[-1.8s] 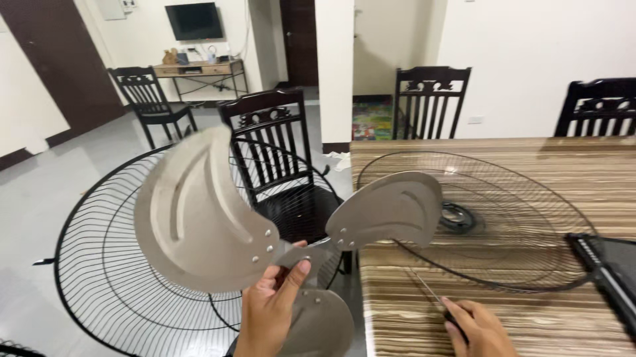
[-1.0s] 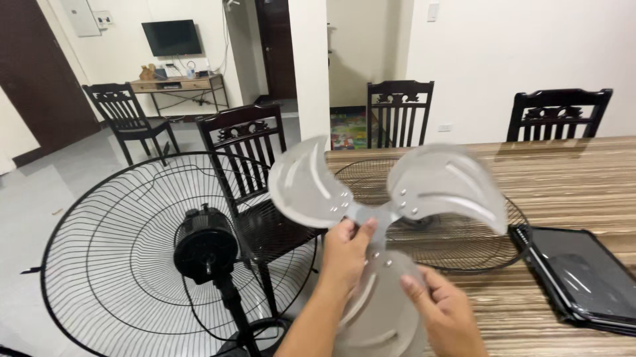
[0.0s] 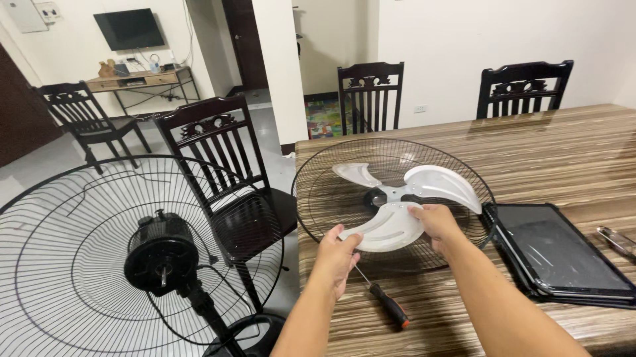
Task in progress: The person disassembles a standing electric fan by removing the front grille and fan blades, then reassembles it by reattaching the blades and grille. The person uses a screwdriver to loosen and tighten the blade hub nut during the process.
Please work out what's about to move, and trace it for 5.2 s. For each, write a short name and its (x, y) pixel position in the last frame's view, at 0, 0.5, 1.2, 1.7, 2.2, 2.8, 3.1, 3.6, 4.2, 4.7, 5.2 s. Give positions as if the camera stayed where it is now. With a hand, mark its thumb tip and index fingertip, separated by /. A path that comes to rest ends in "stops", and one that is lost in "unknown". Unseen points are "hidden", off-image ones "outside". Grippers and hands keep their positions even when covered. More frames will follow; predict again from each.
black wire rear fan grille with clips: (149, 266) (149, 266) (149, 266) (149, 266) (149, 266) (137, 252) (139, 252) (136, 254) (133, 251) (138, 254) (137, 256)
black plastic grille lock nut: (163, 270) (163, 270) (163, 270) (163, 270) (171, 254) (170, 251) (157, 257) (158, 256) (149, 256) (148, 258) (156, 258)
left hand: (360, 234)/(342, 226) (264, 260)/(266, 246) (104, 301)/(125, 286) (107, 290)/(129, 277) (3, 221)/outside (7, 246)/(7, 195) (5, 241)/(11, 197) (2, 242)/(7, 200) outside (6, 249)/outside (11, 252)/(4, 200)
right hand: (411, 207)/(407, 213) (355, 215)/(377, 194) (179, 259)/(193, 266) (168, 248)/(181, 261) (185, 239)/(189, 246) (179, 235)/(186, 244) (160, 247)/(181, 255) (160, 246)/(181, 252) (146, 261)/(169, 244) (144, 263)/(163, 245) (155, 253)/(181, 268)

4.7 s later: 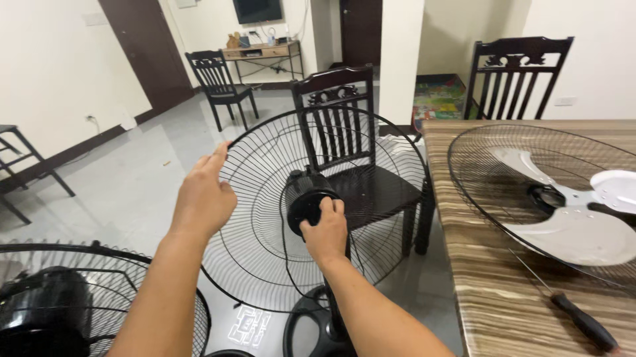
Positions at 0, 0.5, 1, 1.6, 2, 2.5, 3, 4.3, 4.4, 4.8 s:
left hand: (224, 184)/(224, 138) (227, 187)/(226, 139) (227, 188)/(223, 141) (224, 189)/(226, 140) (223, 190)/(224, 139) (228, 191)/(226, 137) (228, 191)/(225, 138) (236, 193)/(224, 141) stops
right hand: (303, 220)/(320, 206) (312, 213)/(326, 232) (311, 212)/(318, 224) (307, 221)/(339, 212) (302, 226)/(321, 209) (304, 224)/(320, 209) (303, 223)/(321, 206) (308, 215)/(325, 219) (305, 219)/(325, 209) (310, 210)/(325, 213)

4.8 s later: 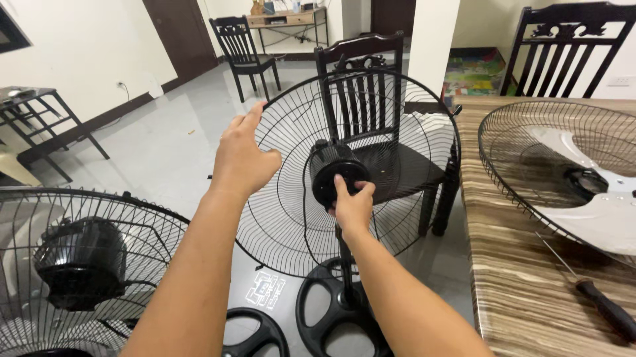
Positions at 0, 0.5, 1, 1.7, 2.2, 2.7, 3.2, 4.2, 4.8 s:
black wire rear fan grille with clips: (340, 179) (340, 183) (341, 179) (340, 181) (340, 180) (339, 179) (341, 179) (341, 182) (336, 200)
black plastic grille lock nut: (346, 189) (344, 193) (346, 190) (344, 192) (342, 192) (345, 189) (342, 188) (343, 191) (410, 190)
left hand: (269, 156)/(260, 103) (271, 157)/(261, 105) (268, 156)/(259, 102) (266, 157)/(258, 103) (266, 155)/(259, 102) (266, 156)/(257, 102) (266, 158)/(257, 103) (266, 158)/(258, 106) (326, 174)/(307, 117)
right hand: (338, 182)/(353, 186) (346, 179)/(353, 192) (335, 189)/(357, 188) (331, 189)/(353, 181) (326, 195)/(352, 176) (331, 187)/(362, 174) (340, 202)/(329, 180) (334, 203)/(335, 181) (403, 196)/(431, 158)

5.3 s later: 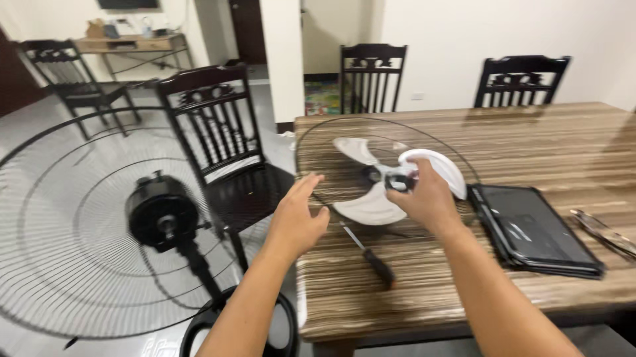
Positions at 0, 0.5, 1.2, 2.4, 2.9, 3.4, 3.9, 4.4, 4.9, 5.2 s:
black wire rear fan grille with clips: (154, 223) (154, 223) (154, 223) (164, 218) (157, 215) (161, 205) (166, 210) (158, 234) (138, 161) (148, 124)
black plastic grille lock nut: (399, 182) (423, 218) (425, 227) stops
left hand: (325, 207)/(321, 175) (382, 214)/(374, 189) (231, 223)/(216, 202) outside (14, 231)/outside (125, 120)/(96, 133) (105, 115)/(89, 126) (39, 123)/(25, 141) outside outside
right hand: (387, 193)/(409, 158) (425, 228)/(436, 196) (328, 212)/(337, 193) (281, 206)/(290, 202) (166, 217)/(182, 213) (166, 210)/(180, 210) (193, 218)/(192, 210) (242, 281)/(278, 272) (263, 239)/(254, 236) (279, 208)/(269, 206)

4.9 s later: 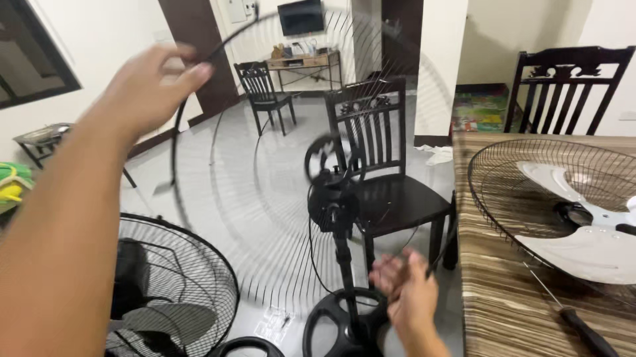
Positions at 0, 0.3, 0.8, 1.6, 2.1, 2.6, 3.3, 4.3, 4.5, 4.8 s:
black wire rear fan grille with clips: (333, 162) (346, 130) (575, 118) outside outside outside outside hidden hidden hidden
left hand: (203, 74)/(185, 55) (238, 235)/(185, 223) (399, 224)/(405, 214) (520, 219)/(516, 230) (518, 224)/(518, 239) (520, 228)/(499, 237) (521, 242)/(490, 233) outside outside/(75, 353) outside/(63, 343)
right hand: (417, 257)/(404, 251) (454, 231)/(437, 225) outside outside outside outside outside (211, 347)/(228, 313) (183, 331)/(198, 314) (177, 320)/(195, 303)

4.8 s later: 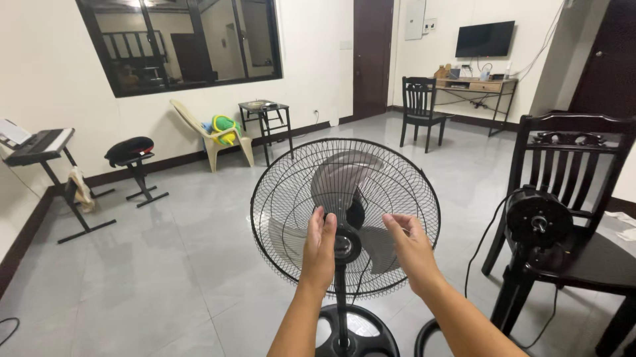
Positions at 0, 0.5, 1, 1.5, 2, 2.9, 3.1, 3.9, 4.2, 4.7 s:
left hand: (329, 218)/(321, 208) (328, 208)/(320, 198) (353, 207)/(342, 194) (329, 186)/(316, 174) (312, 134)/(311, 133) (323, 134)/(316, 140) (325, 135)/(318, 140) (324, 136)/(313, 141) (313, 142)/(305, 138) (258, 191)/(252, 193)
right hand: (388, 219)/(389, 220) (383, 223)/(386, 220) (406, 221)/(407, 218) (416, 199)/(416, 200) (360, 158)/(369, 150) (414, 164)/(413, 165) (418, 167)/(411, 172) (436, 208)/(428, 214) (439, 236)/(424, 238) (434, 252)/(425, 248)

